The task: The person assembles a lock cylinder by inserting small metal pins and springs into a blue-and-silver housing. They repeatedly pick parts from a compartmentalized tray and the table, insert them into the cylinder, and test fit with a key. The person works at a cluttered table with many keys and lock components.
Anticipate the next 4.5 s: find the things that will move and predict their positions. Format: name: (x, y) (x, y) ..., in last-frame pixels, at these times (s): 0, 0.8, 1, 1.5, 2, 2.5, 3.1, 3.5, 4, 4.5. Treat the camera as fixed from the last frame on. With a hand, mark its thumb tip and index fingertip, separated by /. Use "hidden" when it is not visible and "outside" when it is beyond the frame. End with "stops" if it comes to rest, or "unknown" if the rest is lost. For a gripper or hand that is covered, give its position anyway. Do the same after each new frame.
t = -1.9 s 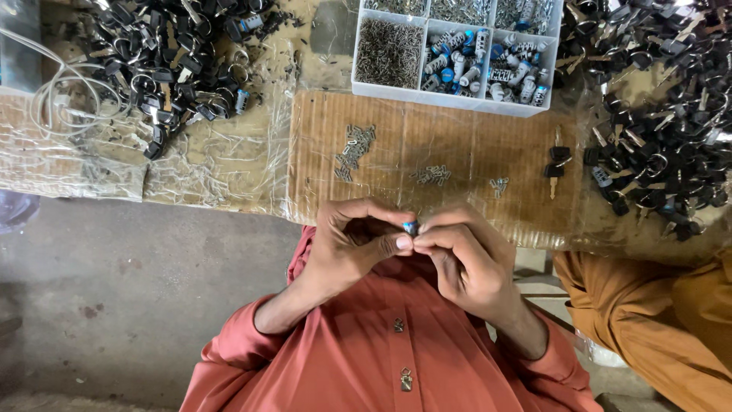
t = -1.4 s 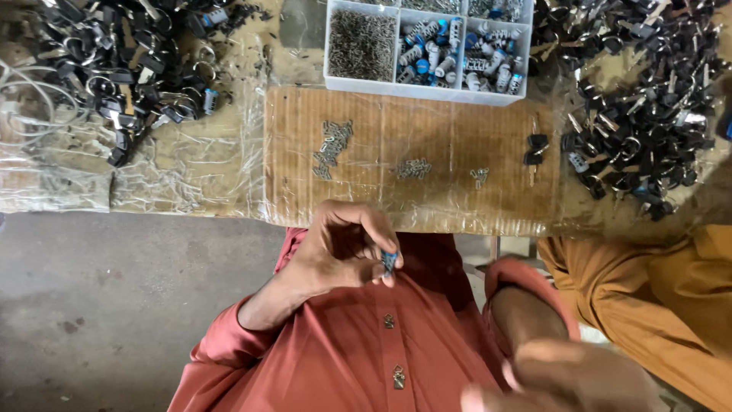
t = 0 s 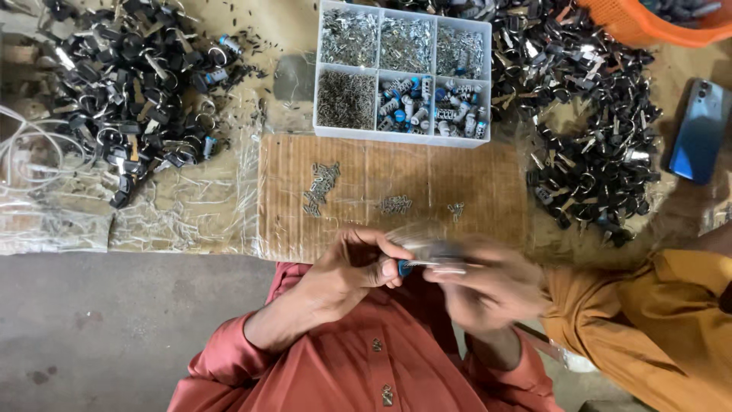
black-headed keys on a ring: (440, 256) (420, 250) (540, 367) hidden hidden hidden hidden hidden hidden hidden
blue-and-silver lock cylinder: hidden hidden hidden hidden (343, 214) (321, 220) (344, 204) (343, 203) (361, 212) (363, 215)
left hand: (392, 267)/(396, 256) (385, 276)/(398, 257) (356, 255)/(373, 238) (336, 242)/(346, 237) (342, 217)/(343, 200) (308, 215)/(317, 201) (333, 205)/(338, 189) (336, 210)/(337, 190) (356, 220)/(354, 201) (360, 221)/(359, 205)
right hand: (453, 264)/(467, 257) (424, 283)/(431, 273) (501, 322)/(527, 310) (466, 117)/(463, 106) (370, 177)/(362, 179) (372, 88)/(373, 89) (373, 93)/(379, 95) (370, 142)/(358, 118) (372, 201)/(386, 172) (376, 205)/(394, 176)

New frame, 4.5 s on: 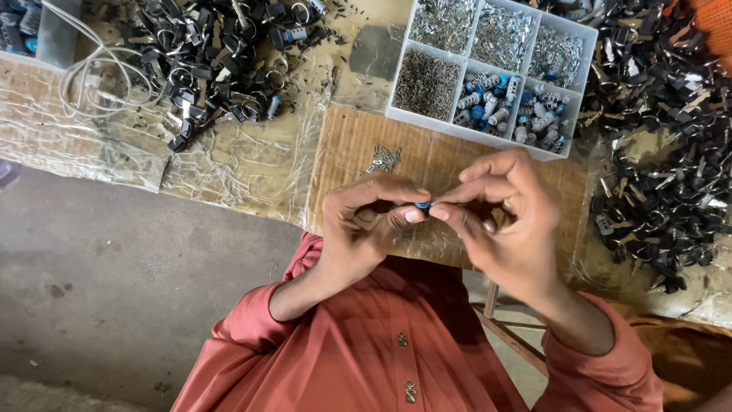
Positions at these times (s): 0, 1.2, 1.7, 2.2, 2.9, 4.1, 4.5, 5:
blue-and-silver lock cylinder: (423, 207) (422, 209) (425, 222) (372, 188) (373, 192) (411, 184) stops
left hand: (418, 213)/(422, 197) (419, 216)/(420, 200) (415, 223)/(417, 206) (363, 191)/(365, 176) (365, 197)/(367, 181) (404, 190)/(407, 170) stops
right hand: (441, 200)/(469, 175) (440, 209)/(463, 183) (452, 194)/(460, 174) (460, 164)/(432, 149) (439, 82)/(444, 81) (469, 82)/(465, 84) (455, 67)/(452, 71) (457, 87)/(455, 89)

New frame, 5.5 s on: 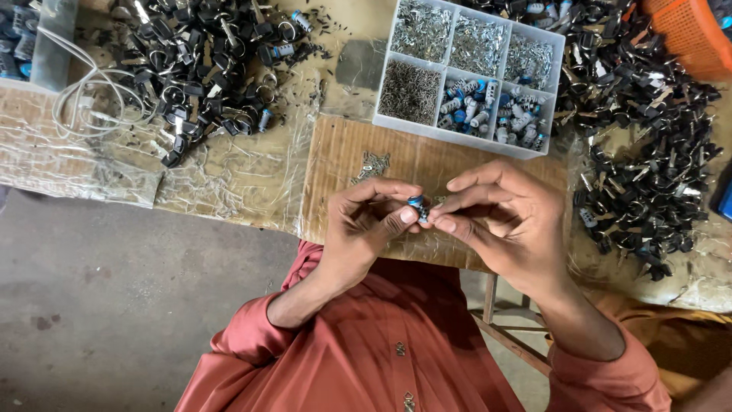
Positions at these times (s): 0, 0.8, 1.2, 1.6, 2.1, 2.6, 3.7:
blue-and-silver lock cylinder: (419, 208) (420, 214) (416, 209) (414, 208) (420, 210) (352, 183) (392, 198)
left hand: (411, 213)/(415, 190) (416, 215)/(418, 195) (413, 214)/(415, 195) (409, 214)/(409, 191) (414, 214)/(413, 197) (347, 189)/(345, 174) (387, 206)/(387, 184)
right hand: (446, 214)/(453, 186) (435, 201)/(450, 173) (432, 199)/(449, 166) (428, 202)/(442, 168) (439, 207)/(447, 177) (476, 186)/(476, 179) (430, 161)/(434, 143)

